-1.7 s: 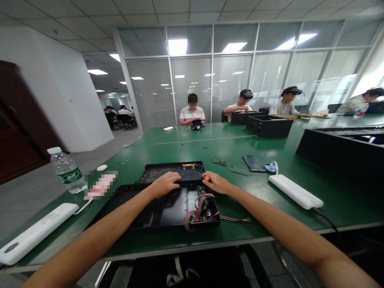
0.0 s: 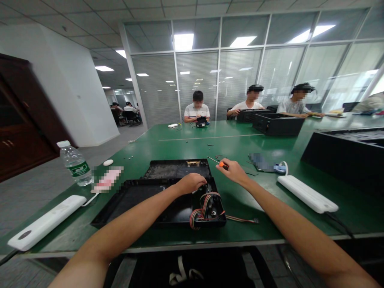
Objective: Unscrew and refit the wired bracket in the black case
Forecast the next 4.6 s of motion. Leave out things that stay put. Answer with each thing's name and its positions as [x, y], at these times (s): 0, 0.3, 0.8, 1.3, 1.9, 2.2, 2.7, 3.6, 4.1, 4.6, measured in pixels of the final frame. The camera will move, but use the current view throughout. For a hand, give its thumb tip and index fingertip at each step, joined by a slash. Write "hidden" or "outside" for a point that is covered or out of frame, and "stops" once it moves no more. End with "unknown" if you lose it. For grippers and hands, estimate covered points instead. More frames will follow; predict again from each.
orange-handled screwdriver: [221, 164] [217, 158] [220, 169] [219, 174] [210, 172] [211, 175] [230, 160] [240, 178] [227, 242] [229, 239]
left hand: [205, 184]/[207, 185] [205, 185]/[206, 187] [205, 187]/[207, 186] [205, 187]/[207, 186] [206, 187]/[206, 186] [206, 187]/[207, 186] [206, 186]/[207, 187] [178, 175]/[176, 171] [185, 179]/[184, 179] [183, 178]/[183, 179]
right hand: [218, 167]/[221, 169] [221, 167]/[221, 162] [231, 157]/[230, 162] [226, 162]/[226, 167] [210, 161]/[211, 159] [210, 165]/[214, 163] [241, 154]/[239, 159] [224, 190]/[225, 189] [222, 235]/[222, 230] [222, 234]/[227, 231]

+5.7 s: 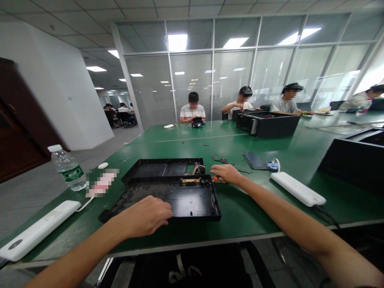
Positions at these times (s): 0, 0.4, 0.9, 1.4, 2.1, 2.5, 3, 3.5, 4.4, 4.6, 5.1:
orange-handled screwdriver: [215, 179] [223, 169] [214, 174] [215, 176] [221, 169] [223, 167] [218, 163] [220, 174] [216, 174] [216, 174] [208, 175]
left hand: [169, 221]/[165, 226] [168, 226]/[166, 224] [179, 187]/[184, 175] [195, 188]/[198, 178] [206, 189]/[207, 190] [206, 186]/[207, 189] [205, 188]/[206, 191] [204, 188]/[206, 186] stops
right hand: [216, 178]/[211, 175] [223, 168]/[225, 168] [210, 178]/[206, 174] [210, 178]/[206, 173] [215, 171]/[213, 169] [216, 169]/[215, 169] [221, 168]/[221, 163] [224, 161]/[225, 164] [221, 162]/[221, 166] [221, 163]/[221, 166] [208, 166]/[211, 163]

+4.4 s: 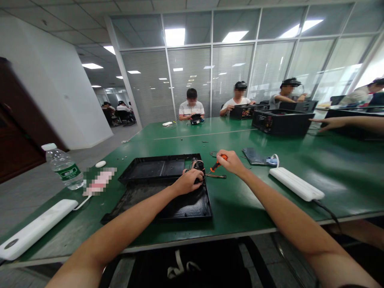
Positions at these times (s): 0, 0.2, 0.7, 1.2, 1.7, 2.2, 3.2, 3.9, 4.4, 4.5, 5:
orange-handled screwdriver: [212, 170] [213, 170] [204, 171] [209, 170] [230, 146] [208, 210] hidden [209, 167] [206, 168] [205, 170] [211, 162]
black case panel with coloured wires: [163, 168] [163, 168] [163, 168] [163, 168] [163, 168] [162, 168] [152, 190] [158, 200] stops
black case panel with gold circuit board: [163, 199] [163, 199] [163, 199] [163, 199] [163, 199] [161, 200] [171, 161] [170, 166] stops
left hand: [201, 184]/[203, 182] [201, 184]/[203, 182] [201, 184]/[204, 180] [200, 183]/[202, 180] [204, 191]/[206, 187] [170, 176]/[171, 170] [162, 209]/[164, 209] [181, 181]/[181, 180] [196, 176]/[196, 176] [199, 178]/[201, 177] [201, 179]/[203, 180]
right hand: [218, 158]/[218, 162] [218, 159]/[217, 162] [204, 162]/[208, 159] [210, 157]/[218, 161] [241, 144]/[239, 150] [210, 209]/[205, 205] [211, 175]/[205, 167] [208, 172]/[207, 171] [204, 173]/[205, 172] [204, 173]/[206, 173] [209, 165]/[210, 166]

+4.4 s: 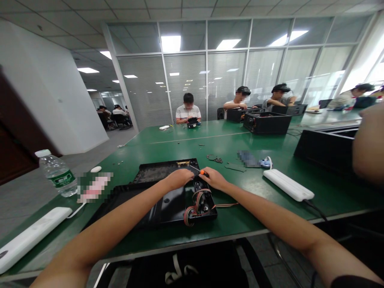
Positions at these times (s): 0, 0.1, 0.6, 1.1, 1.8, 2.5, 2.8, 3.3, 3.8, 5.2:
orange-handled screwdriver: [202, 172] [201, 174] [207, 166] [210, 158] [208, 171] [195, 170] [197, 171] [199, 173] [216, 157] [209, 234]
left hand: [192, 180]/[192, 180] [195, 182]/[197, 181] [197, 183]/[199, 184] [196, 184]/[198, 185] [194, 185]/[196, 184] [194, 186]/[198, 183] [194, 186]/[198, 182] [193, 186]/[196, 185] [184, 185]/[184, 185] [173, 176]/[172, 174]
right hand: [200, 177]/[201, 176] [200, 177]/[202, 177] [204, 169]/[206, 170] [211, 167]/[211, 163] [215, 158]/[215, 160] [194, 159]/[196, 158] [193, 159]/[200, 158] [198, 165]/[206, 163] [225, 153]/[225, 158] [204, 224]/[209, 220]

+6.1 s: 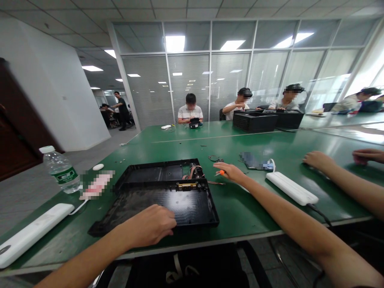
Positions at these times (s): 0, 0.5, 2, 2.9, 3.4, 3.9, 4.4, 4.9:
orange-handled screwdriver: [221, 172] [210, 177] [220, 166] [214, 162] [221, 172] [211, 175] [212, 176] [203, 177]
left hand: [174, 231]/[168, 234] [174, 204]/[175, 183] [201, 185]/[202, 187] [202, 189]/[202, 191] [201, 189]/[203, 186] [201, 189]/[205, 181] [201, 189]/[205, 182] [200, 190]/[203, 184]
right hand: [218, 175]/[213, 168] [206, 181]/[201, 176] [214, 166]/[212, 167] [216, 170]/[218, 165] [225, 156]/[226, 160] [217, 165]/[217, 166] [217, 165]/[217, 166] [203, 172]/[205, 169]

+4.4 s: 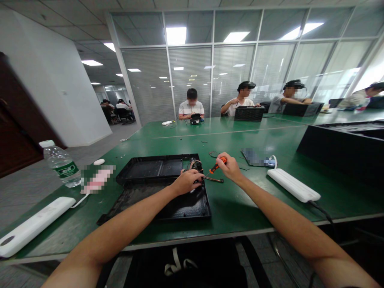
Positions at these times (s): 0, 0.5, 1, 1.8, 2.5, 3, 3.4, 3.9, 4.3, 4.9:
orange-handled screwdriver: [212, 171] [202, 172] [202, 172] [220, 145] [200, 221] [214, 184] [222, 163] [208, 169] [213, 160] [214, 160]
black case panel with coloured wires: [160, 169] [160, 169] [160, 169] [160, 169] [158, 164] [152, 176] [152, 204] [156, 197] stops
black case panel with gold circuit board: [161, 200] [161, 200] [161, 200] [161, 200] [158, 200] [164, 180] [168, 165] stops
left hand: [200, 184]/[205, 177] [200, 185]/[202, 180] [200, 185]/[203, 177] [201, 186]/[201, 182] [168, 172]/[171, 169] [166, 195]/[169, 192] [164, 228]/[166, 228] [182, 178]/[181, 179] [191, 174]/[192, 175] [199, 177]/[201, 179]
right hand: [217, 161]/[217, 162] [202, 167]/[205, 164] [200, 160]/[209, 161] [231, 146]/[227, 148] [207, 217]/[204, 217] [199, 179]/[195, 175] [221, 165]/[219, 163] [204, 173]/[201, 171] [208, 164]/[206, 164] [210, 163]/[210, 165]

